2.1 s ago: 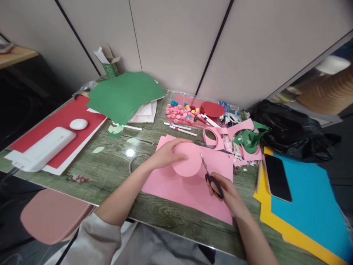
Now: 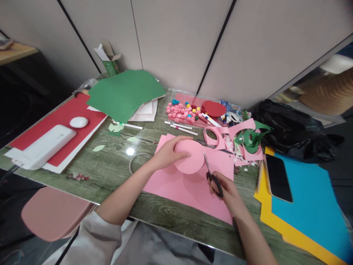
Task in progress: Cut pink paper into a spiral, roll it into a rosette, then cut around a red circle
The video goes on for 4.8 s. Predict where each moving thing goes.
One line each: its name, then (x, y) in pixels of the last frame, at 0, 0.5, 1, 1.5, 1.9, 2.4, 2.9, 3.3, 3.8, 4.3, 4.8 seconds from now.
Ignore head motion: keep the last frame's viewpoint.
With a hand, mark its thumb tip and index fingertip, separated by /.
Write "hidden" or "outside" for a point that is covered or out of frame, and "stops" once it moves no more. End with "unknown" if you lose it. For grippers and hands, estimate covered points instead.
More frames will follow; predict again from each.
left hand: (190, 154)/(192, 138) (191, 156)/(194, 140) (191, 156)/(194, 140) (189, 153)/(191, 137) (190, 156)/(194, 141) (189, 156)/(193, 139) (189, 153)/(193, 138) (191, 159)/(196, 144) (190, 156)/(193, 140) stops

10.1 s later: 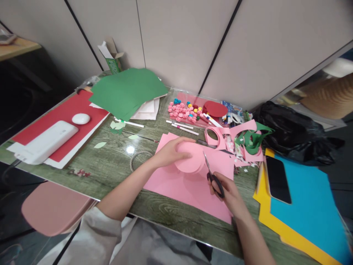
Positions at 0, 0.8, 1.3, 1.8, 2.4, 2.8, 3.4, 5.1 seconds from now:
pink paper circle: (189, 157) (189, 156) (189, 158) (189, 155) (190, 156) (190, 156) (185, 149) (179, 144)
black-handled scissors: (211, 175) (210, 175) (211, 175) (211, 175) (212, 176) (211, 175) (218, 172) hidden
left hand: (192, 156)/(196, 142) (191, 155)/(195, 141) (192, 157)/(197, 143) (190, 155)/(193, 139) (191, 156)/(195, 140) (191, 156)/(195, 140) (185, 146)/(187, 134) (181, 141)/(179, 133)
right hand: (212, 180)/(210, 185) (211, 180)/(210, 185) (211, 180)/(210, 185) (210, 180)/(213, 188) (210, 181)/(213, 187) (209, 180)/(213, 189) (219, 178)/(222, 179) unknown

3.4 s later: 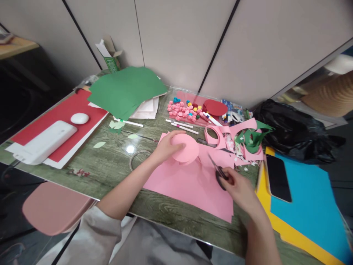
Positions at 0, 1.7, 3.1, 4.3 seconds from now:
pink paper circle: (185, 148) (179, 143) stops
black-handled scissors: (218, 171) hidden (222, 151) (256, 156)
left hand: (185, 145)/(186, 133) (180, 140)/(179, 132) stops

